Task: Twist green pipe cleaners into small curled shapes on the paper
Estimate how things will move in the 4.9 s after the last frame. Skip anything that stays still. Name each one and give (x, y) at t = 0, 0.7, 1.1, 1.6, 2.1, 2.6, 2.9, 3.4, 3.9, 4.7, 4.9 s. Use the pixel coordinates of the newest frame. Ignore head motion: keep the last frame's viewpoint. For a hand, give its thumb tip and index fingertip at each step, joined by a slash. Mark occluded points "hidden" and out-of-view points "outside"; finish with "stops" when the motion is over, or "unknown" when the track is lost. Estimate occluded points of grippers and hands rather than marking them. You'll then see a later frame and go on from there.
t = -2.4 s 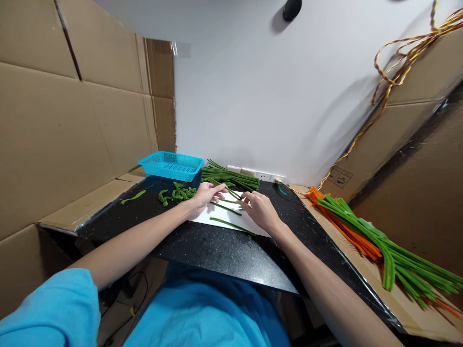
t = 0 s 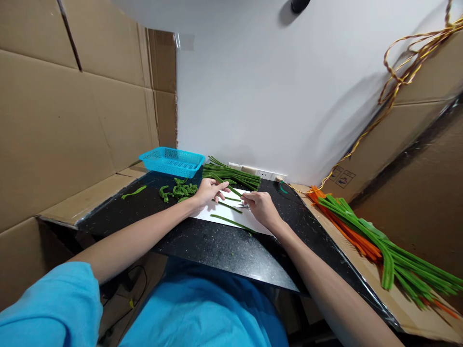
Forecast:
left hand: (229, 183)/(225, 188) (228, 182)/(225, 187) (229, 180)/(225, 186) (237, 190)/(234, 193) (236, 190)/(233, 196) (239, 192)/(235, 197) (240, 192)/(235, 198) (236, 186)/(235, 194) (237, 187)/(234, 199) (240, 199)/(242, 199) (236, 194)/(239, 192)

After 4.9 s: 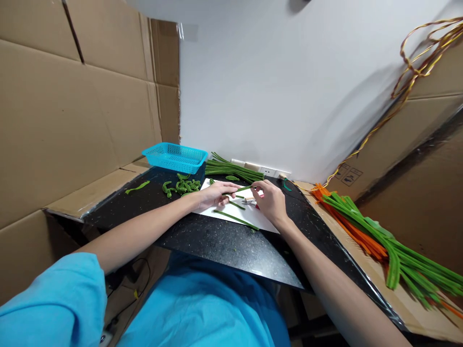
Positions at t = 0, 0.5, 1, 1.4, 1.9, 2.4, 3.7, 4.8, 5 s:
green pipe cleaner sprig: (239, 190) (242, 188) (241, 188) (242, 187) (247, 187) stops
right hand: (253, 189)/(250, 187) (247, 190)/(243, 190) (247, 191)/(243, 191) (245, 187)/(248, 186) (253, 182)/(256, 188) (243, 189)/(244, 194) (242, 187)/(242, 195) stops

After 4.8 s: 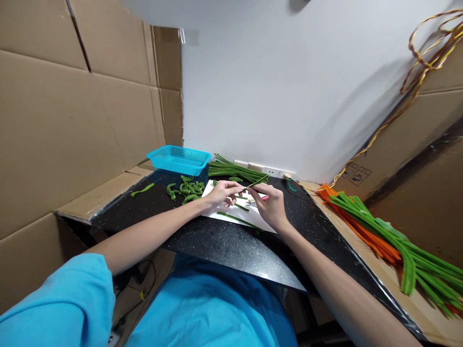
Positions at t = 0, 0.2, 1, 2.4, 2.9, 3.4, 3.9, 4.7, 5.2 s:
green pipe cleaner sprig: (251, 185) (250, 186) (250, 188) (248, 187) (244, 191) (246, 188) (248, 192) (247, 190) (246, 196)
left hand: (247, 189)/(245, 193) (247, 190)/(245, 193) (242, 197)/(244, 199) (248, 192)/(245, 196) (240, 195)/(240, 201) (248, 190)/(245, 196) (246, 194)/(242, 199) (246, 193)/(243, 200) (241, 198)/(238, 204)

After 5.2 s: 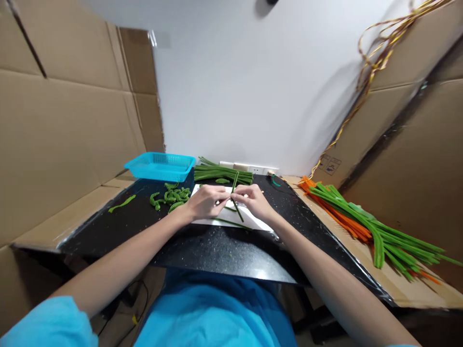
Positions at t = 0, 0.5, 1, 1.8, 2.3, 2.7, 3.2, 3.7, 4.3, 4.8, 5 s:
green pipe cleaner sprig: (232, 196) (238, 187) (235, 188) (239, 183) (241, 184) (240, 190) (241, 185) (241, 184) (238, 189) stops
left hand: (228, 198)/(225, 205) (232, 187)/(230, 187) (229, 184)/(224, 185) (228, 181)/(225, 184) (231, 187)/(225, 191) (223, 193)/(222, 198) (229, 183)/(224, 188) (234, 191)/(230, 193) (232, 189)/(226, 192) (233, 191)/(229, 193) (235, 195)/(231, 199)
right hand: (229, 192)/(233, 203) (234, 185)/(237, 194) (233, 185)/(234, 196) (237, 182)/(237, 190) (240, 183)/(241, 190) (239, 190)/(240, 194) (239, 183)/(240, 189) (241, 185)/(243, 176) (236, 193)/(233, 189) (234, 189)/(229, 188) (234, 189)/(227, 189)

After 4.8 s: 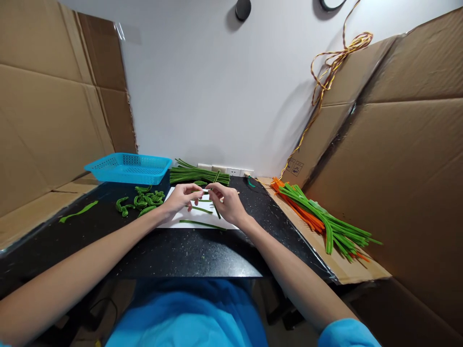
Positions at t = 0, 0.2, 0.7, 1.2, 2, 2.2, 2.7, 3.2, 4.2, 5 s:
green pipe cleaner sprig: (211, 191) (210, 194) (206, 192) (205, 189) (202, 196) (202, 197) (199, 200) (194, 197) (201, 193) (199, 198)
right hand: (209, 192)/(204, 191) (209, 192)/(201, 192) (207, 192)/(202, 188) (208, 192)/(201, 187) (203, 196)/(202, 190) (202, 197)/(201, 191) (203, 200)/(200, 196) (201, 202)/(195, 196) (202, 198)/(202, 189) (204, 200)/(201, 198)

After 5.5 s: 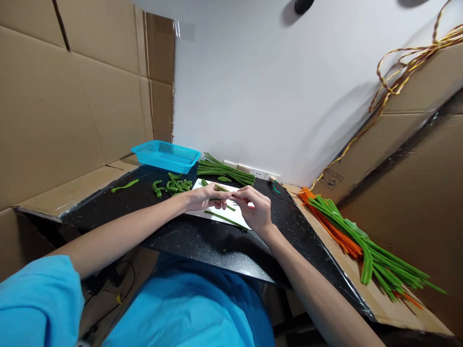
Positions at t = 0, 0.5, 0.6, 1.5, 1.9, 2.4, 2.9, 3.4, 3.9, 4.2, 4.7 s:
green pipe cleaner sprig: (227, 192) (232, 190) (231, 191) (235, 187) (235, 194) (234, 195) (232, 194) (235, 192) (236, 192) (236, 190) (232, 189)
left hand: (233, 195)/(227, 200) (234, 189)/(232, 194) (235, 187)/(230, 193) (236, 187)/(235, 190) (237, 195)/(234, 196) (236, 199)/(233, 200) (237, 200)/(229, 202) (236, 197)/(229, 199) (238, 196)/(232, 199) (238, 197)/(235, 198) (233, 193)/(230, 191)
right hand: (233, 196)/(232, 199) (236, 192)/(234, 191) (236, 191)/(235, 191) (235, 186)/(236, 190) (232, 187)/(238, 201) (230, 192)/(237, 202) (230, 193)/(234, 202) (232, 193)/(238, 201) (234, 188)/(238, 199) (235, 189)/(240, 200) (234, 194)/(234, 192)

